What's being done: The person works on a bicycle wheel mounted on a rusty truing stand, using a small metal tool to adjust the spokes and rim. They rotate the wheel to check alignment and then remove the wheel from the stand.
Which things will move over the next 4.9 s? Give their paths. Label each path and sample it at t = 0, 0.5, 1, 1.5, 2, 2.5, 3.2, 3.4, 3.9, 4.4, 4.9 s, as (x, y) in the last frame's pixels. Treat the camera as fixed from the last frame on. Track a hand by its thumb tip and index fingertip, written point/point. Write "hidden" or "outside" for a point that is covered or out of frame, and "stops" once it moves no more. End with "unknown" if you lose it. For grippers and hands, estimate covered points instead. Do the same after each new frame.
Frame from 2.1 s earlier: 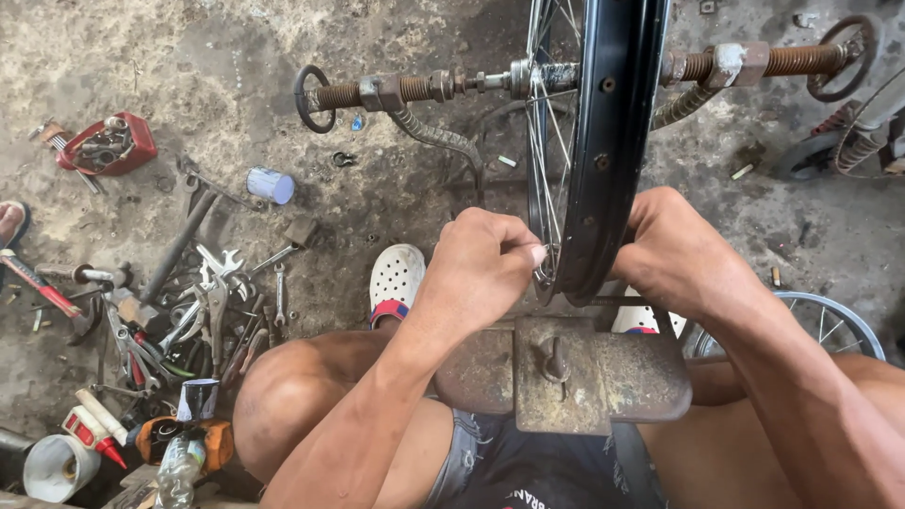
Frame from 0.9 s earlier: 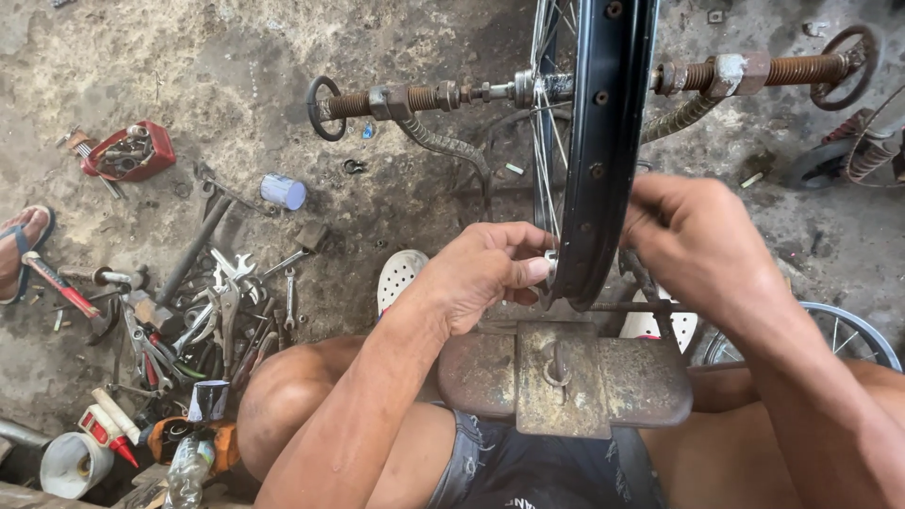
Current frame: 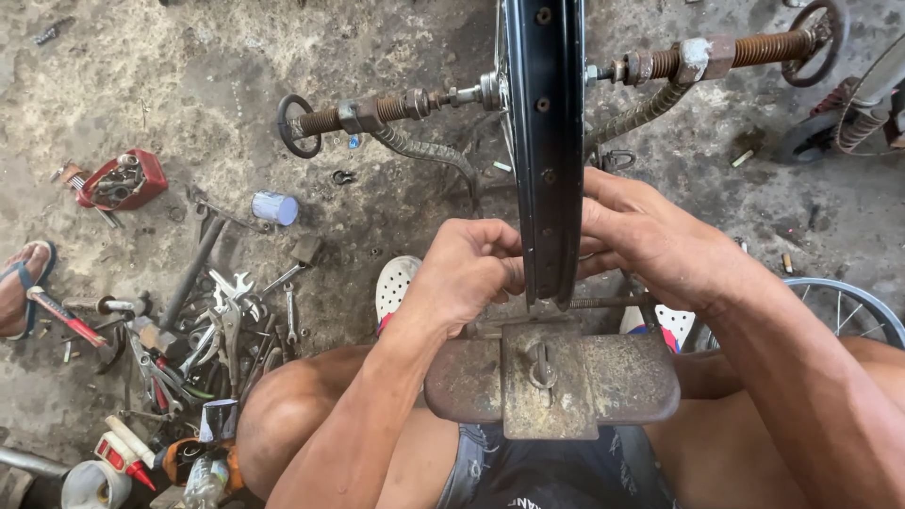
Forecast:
left hand: (537, 263)/(536, 261) (545, 262)/(517, 269) (525, 268)/(534, 270) (501, 277)/(531, 267) (531, 267)/(545, 264) (536, 268)/(541, 261) (537, 258)/(516, 266) (520, 261)/(518, 259) (531, 269)/(535, 259) (541, 257)/(514, 262) (520, 260)/(522, 257)

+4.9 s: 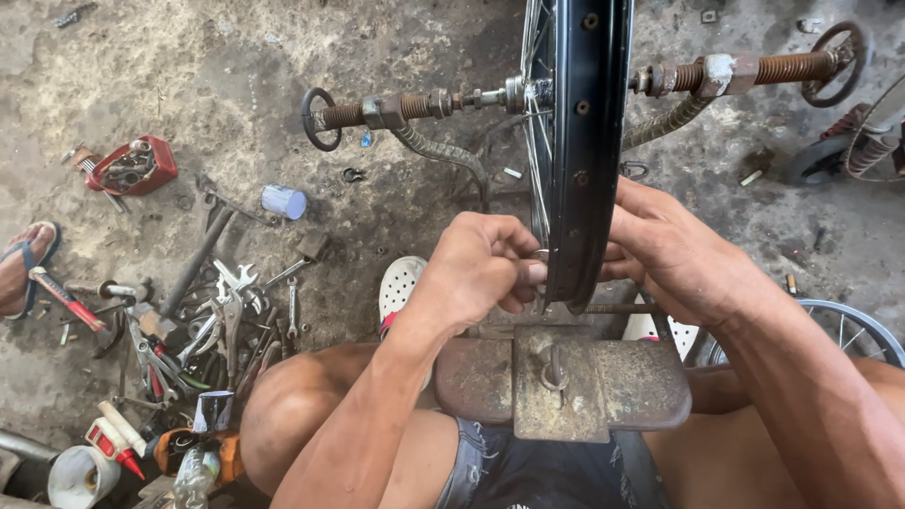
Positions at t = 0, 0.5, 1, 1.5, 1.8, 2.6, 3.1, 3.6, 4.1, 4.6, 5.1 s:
small round metal spoke wrench: (540, 260) (544, 267) (546, 264) (545, 261) (544, 261) (542, 262) (540, 261) (541, 266) (533, 247) (453, 184) (409, 197)
left hand: (540, 266)/(541, 263) (542, 280)/(560, 268) (559, 278)/(551, 266) (561, 267)/(529, 276) (544, 266)/(544, 258) (551, 269)/(549, 266) (548, 268)/(533, 268) (558, 263)/(539, 275) (534, 243)/(534, 241) (443, 179)/(442, 171) (359, 160)/(400, 152)
right hand: (585, 210)/(560, 206) (585, 213)/(560, 203) (582, 215)/(561, 210) (586, 210)/(561, 204) (585, 208)/(558, 203) (584, 212)/(557, 205) (582, 211)/(559, 205) (584, 212)/(558, 204) (583, 215)/(565, 192) (616, 200)/(605, 186) (573, 342)/(566, 311)

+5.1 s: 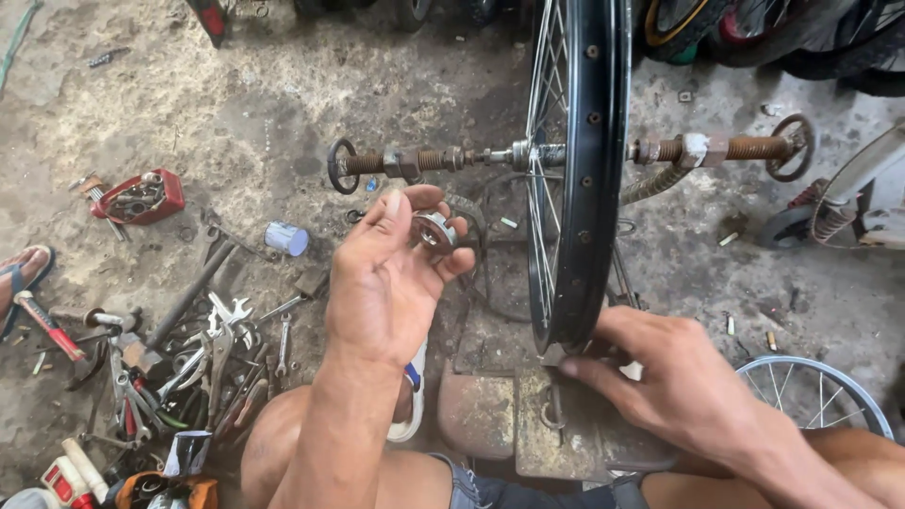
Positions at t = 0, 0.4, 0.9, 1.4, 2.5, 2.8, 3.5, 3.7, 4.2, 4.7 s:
black-rimmed spoked bicycle wheel: (577, 158) (577, 158) (577, 158) (577, 158) (558, 148) (561, 150) (563, 143) (557, 148) (558, 141) (568, 140)
small round metal spoke wrench: (433, 232) (439, 252) hidden hidden hidden hidden hidden hidden hidden hidden
left hand: (393, 199)/(427, 194) (433, 212)/(440, 213) (476, 154)/(483, 143) (493, 155)/(492, 138) (480, 157)/(481, 150) (464, 142)/(480, 107) (406, 143)/(402, 135) (410, 141)/(406, 135) (407, 140)/(405, 135) (384, 149)/(396, 132)
right hand: (570, 371)/(564, 343) (574, 360)/(562, 332) (558, 354)/(561, 319) (574, 346)/(569, 320) (616, 327)/(600, 289) (619, 313)/(609, 282) (578, 341)/(574, 312) (591, 326)/(590, 263) (575, 347)/(563, 299) (588, 304)/(596, 294)

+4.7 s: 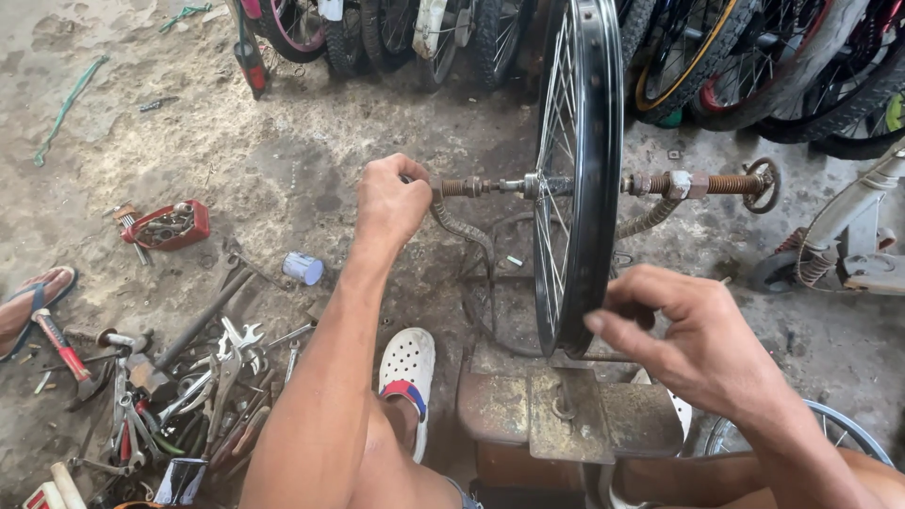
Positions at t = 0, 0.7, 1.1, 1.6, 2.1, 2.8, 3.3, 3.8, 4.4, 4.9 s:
black-rimmed spoked bicycle wheel: (577, 184) (576, 185) (577, 183) (582, 180) (582, 180) (597, 190) (589, 187) (608, 160) (598, 178) (598, 178)
left hand: (415, 188)/(425, 175) (424, 190)/(426, 174) (418, 194)/(422, 172) (409, 197)/(416, 178) (383, 191)/(391, 184) (582, 311)/(555, 266) (579, 285)/(561, 258) (526, 80)/(492, 72) (407, 229)/(413, 218) (415, 219)/(426, 212)
right hand: (597, 325)/(603, 318) (599, 322)/(599, 291) (628, 336)/(603, 293) (639, 343)/(625, 293) (658, 349)/(645, 309) (707, 340)/(681, 355) (695, 360)/(714, 311) (690, 135)/(691, 111) (629, 384)/(640, 366) (629, 382)/(643, 361)

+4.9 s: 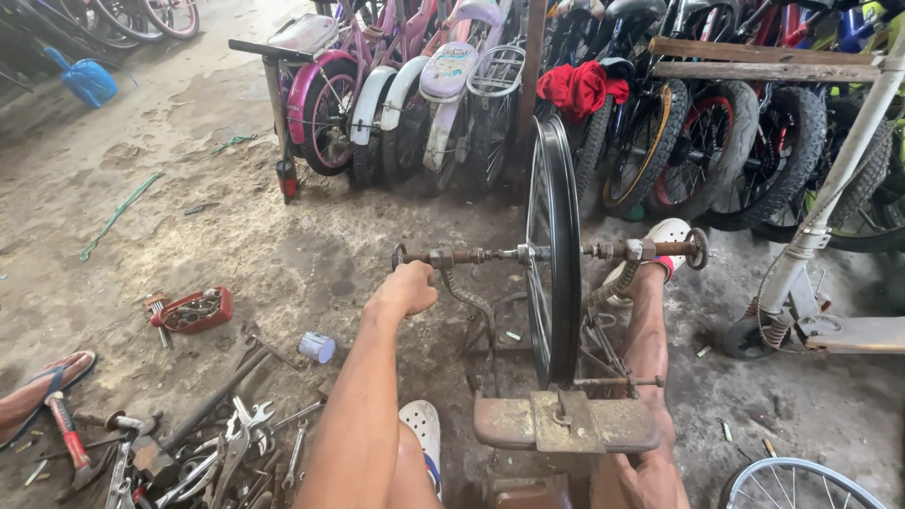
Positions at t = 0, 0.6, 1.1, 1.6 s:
right hand: (616, 449)/(627, 428) (627, 449)/(635, 441) (629, 449)/(638, 442) (630, 450)/(636, 454)

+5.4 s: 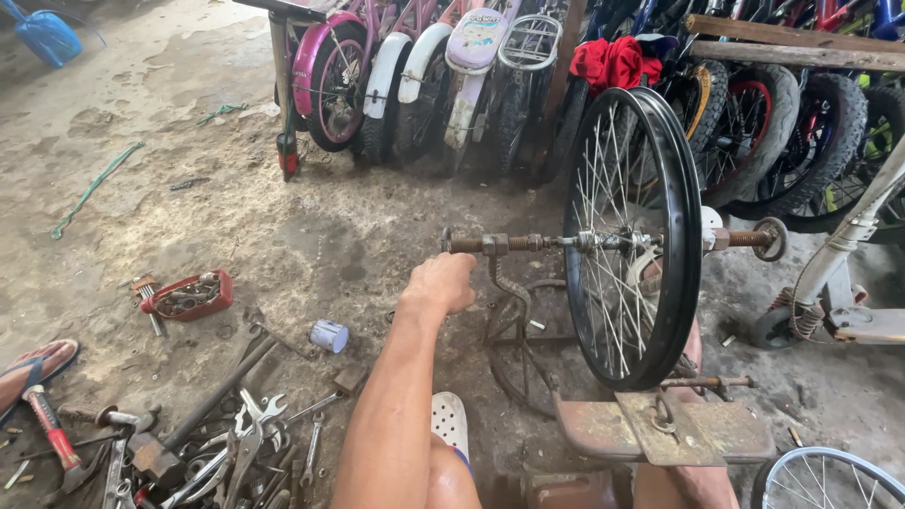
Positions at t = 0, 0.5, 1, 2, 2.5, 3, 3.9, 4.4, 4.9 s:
black-rimmed spoked bicycle wheel: (631, 240) (631, 240) (631, 240) (631, 240) (631, 240) (648, 230) (659, 248) (663, 253) (667, 248)
rusty metal truing stand: (622, 339) (622, 339) (622, 339) (622, 339) (641, 336) (664, 333) (664, 353) (672, 359) (665, 351)
left hand: (454, 291)/(465, 276) (456, 296)/(463, 279) (473, 369)/(471, 356) (495, 410)/(478, 398) (468, 208)/(461, 219) (470, 259)/(467, 265) (490, 363)/(478, 332) (521, 354)/(513, 351) (496, 362)/(483, 334)

